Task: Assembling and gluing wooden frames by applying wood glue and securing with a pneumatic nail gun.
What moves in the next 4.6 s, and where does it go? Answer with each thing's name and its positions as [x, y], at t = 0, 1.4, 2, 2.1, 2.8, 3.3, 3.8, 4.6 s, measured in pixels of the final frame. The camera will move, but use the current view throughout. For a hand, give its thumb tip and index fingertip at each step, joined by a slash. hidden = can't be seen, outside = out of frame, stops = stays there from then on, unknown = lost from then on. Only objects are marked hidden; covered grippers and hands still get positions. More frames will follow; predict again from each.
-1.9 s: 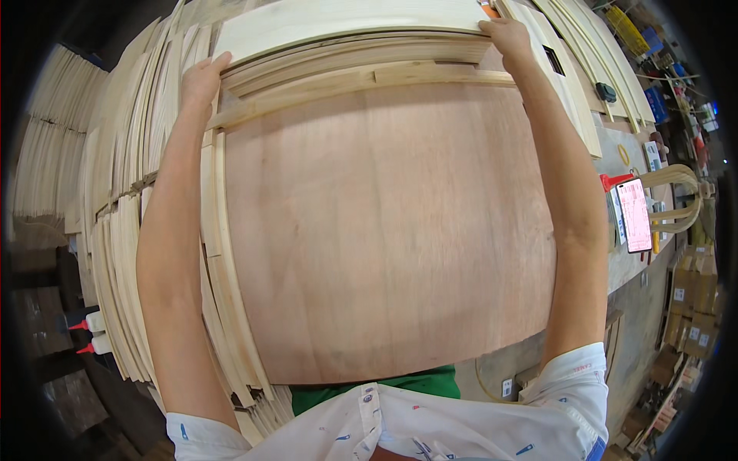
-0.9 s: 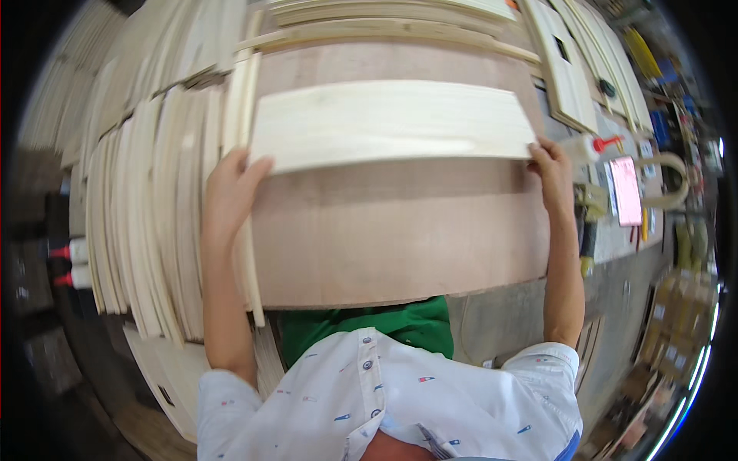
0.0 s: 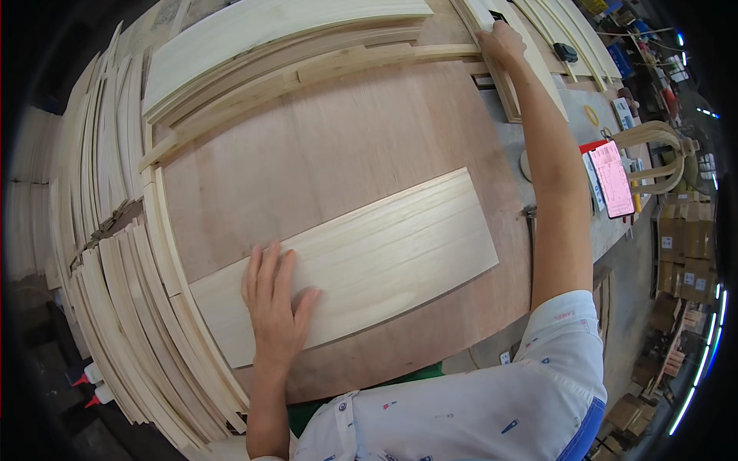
plain pale wooden board: [357, 263] [330, 303] [320, 215] [324, 210] [302, 235] [312, 235] stops
wooden board with rectangular slot: [507, 40] [274, 151] stops
plain pale wooden board: [271, 28] [271, 28] [271, 28] [271, 28] [271, 28] [268, 22] [254, 125] [347, 320]
left hand: [309, 292]/[289, 256] [339, 354]/[313, 318] [328, 288]/[294, 250] [312, 280]/[281, 240] [279, 287]/[249, 252] [164, 88]/[159, 93] [139, 231]/[127, 215] [258, 389]/[236, 375]
right hand: [477, 33]/[493, 32] [342, 152]/[317, 132] [396, 115]/[387, 89] [442, 136]/[438, 108] [448, 192]/[457, 165] [416, 7]/[422, 10] [491, 89]/[488, 80] [510, 292]/[511, 272]

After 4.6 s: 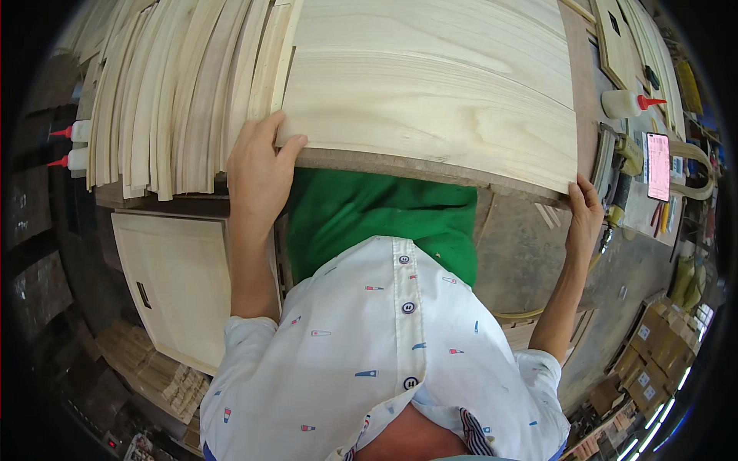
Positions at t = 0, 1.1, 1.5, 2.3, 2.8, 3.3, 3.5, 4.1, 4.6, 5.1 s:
white glue bottle with red nozzle: [620, 104] [624, 106] [616, 96] [401, 82] [442, 20] [360, 39] [330, 56] [325, 66] [334, 64] [328, 67]
left hand: [297, 143]/[279, 121] [350, 160]/[361, 127] [335, 157]/[337, 126] [365, 92]/[363, 69] [412, 145]/[405, 105] [419, 153]/[408, 105] [419, 154]/[405, 115] [422, 154]/[406, 111] [423, 155]/[408, 111] [422, 156]/[404, 118]
right hand: [574, 183]/[574, 174] [613, 106]/[632, 115] [616, 78]/[624, 77] [434, 112]/[427, 67] [478, 23]/[453, 6] [384, 31]/[375, 18] [351, 55]/[351, 29] [341, 73]/[344, 40] [346, 75]/[352, 40] [341, 78]/[347, 43]

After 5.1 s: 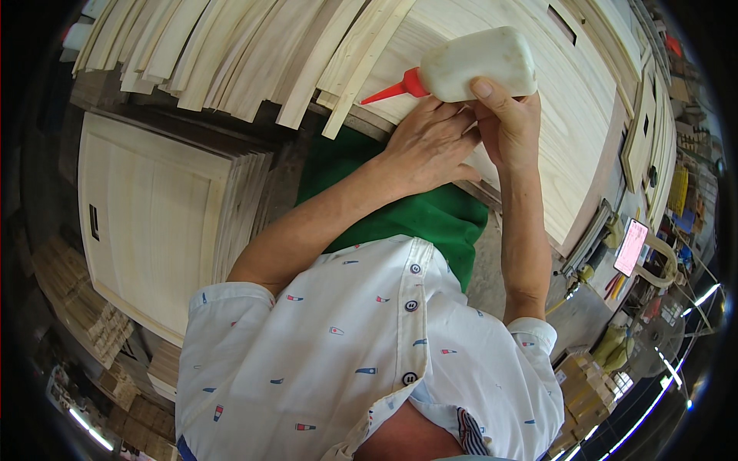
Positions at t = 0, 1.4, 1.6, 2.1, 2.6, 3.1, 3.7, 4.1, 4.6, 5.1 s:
white glue bottle with red nozzle: [475, 66] outside outside outside outside outside [627, 76] [633, 102] [627, 100] [635, 119]
left hand: [471, 172]/[473, 133] [468, 184]/[486, 134] [468, 185]/[485, 135] [466, 188]/[483, 140] [464, 188]/[479, 140] [456, 186]/[470, 138] [441, 183]/[458, 132] [436, 181]/[456, 131] [432, 173]/[453, 125] unknown
right hand: [476, 81]/[481, 48] outside outside outside outside outside [640, 75]/[652, 79] [648, 100]/[653, 102] [647, 104]/[652, 109] [651, 119]/[655, 123]

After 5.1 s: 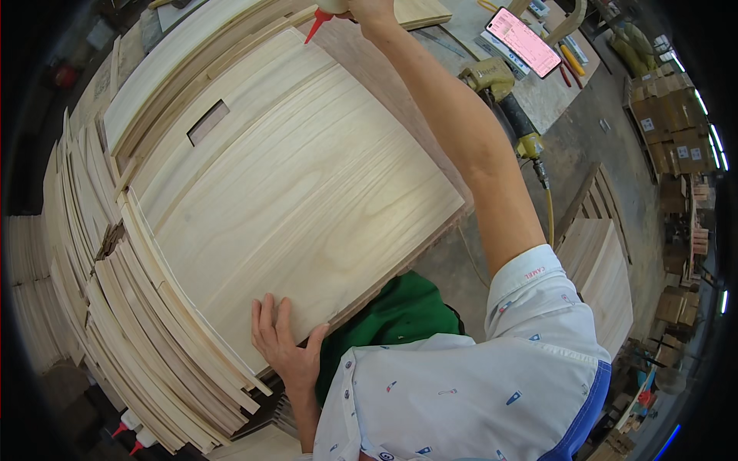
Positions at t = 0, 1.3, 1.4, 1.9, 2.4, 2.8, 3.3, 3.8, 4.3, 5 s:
white glue bottle with red nozzle: [334, 6] [370, 29] [380, 38] [435, 86] [489, 116] [525, 142] [423, 234] [299, 321] [257, 364] [332, 313]
right hand: outside outside [380, 5]/outside [434, 48]/[435, 36] [489, 94]/[484, 77] [527, 139]/[524, 119] [425, 221]/[410, 182] [308, 295]/[295, 259] [263, 345]/[253, 295] [342, 302]/[337, 251]

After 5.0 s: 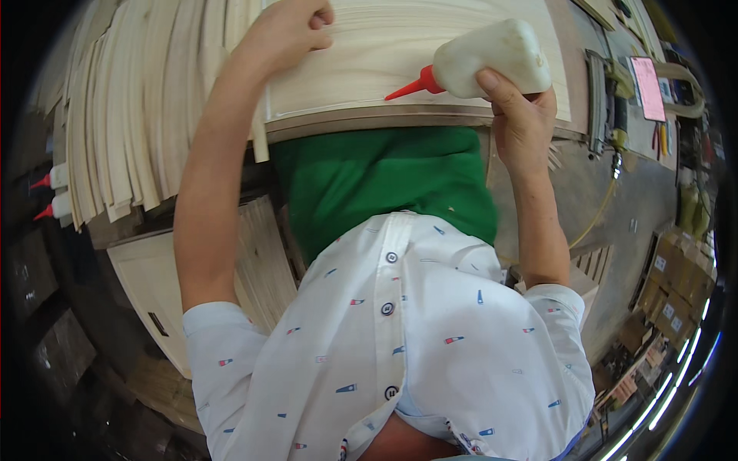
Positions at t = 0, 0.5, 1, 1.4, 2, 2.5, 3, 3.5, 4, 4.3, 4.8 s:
white glue bottle with red nozzle: [489, 61] [595, 124] [623, 148] [647, 146] [584, 21] [598, 29] stops
left hand: [325, 39]/[321, 25] [310, 42]/[313, 24] [308, 42]/[311, 24] [298, 56]/[303, 48] [235, 168]/[243, 155] [254, 133]/[261, 119] [244, 143]/[260, 127] [230, 114]/[219, 94] [211, 63]/[197, 46] [153, 73]/[129, 60] [142, 93]/[131, 76]
right hand: [480, 75]/[496, 43] [592, 130]/[610, 113] [623, 150]/[639, 143] [665, 151]/[657, 133] [579, 21]/[584, 18] [568, 32]/[569, 27] [576, 68]/[568, 65] [589, 83]/[572, 73] [588, 84]/[570, 75] stops

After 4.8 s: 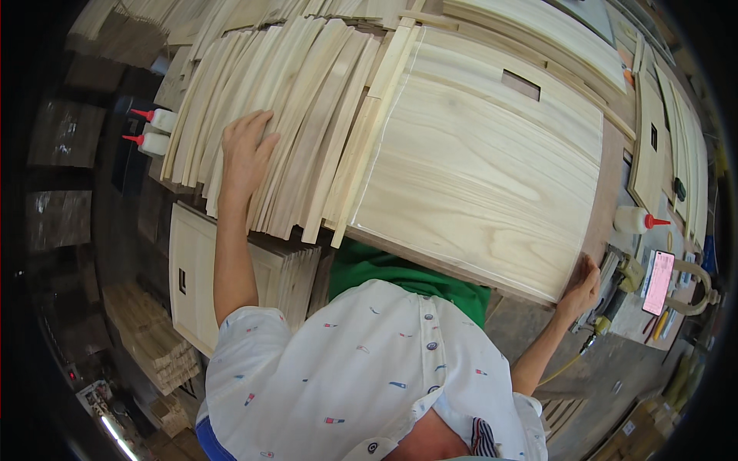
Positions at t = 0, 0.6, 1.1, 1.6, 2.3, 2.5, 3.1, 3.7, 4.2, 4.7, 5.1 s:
narrow wooden strip: hidden hidden hidden outside [385, 26] [431, 103] [390, 130] [390, 128] [383, 126] [371, 150] [368, 166]
left hand: [272, 136]/[267, 114] [262, 124]/[256, 119] [279, 125]/[265, 109] [386, 16]/[371, 5] [369, 88]/[381, 90] [387, 209]/[398, 205] [363, 243]/[351, 205] [366, 237]/[357, 202] [358, 230]/[350, 199] [359, 223]/[354, 194] [356, 227]/[355, 196]

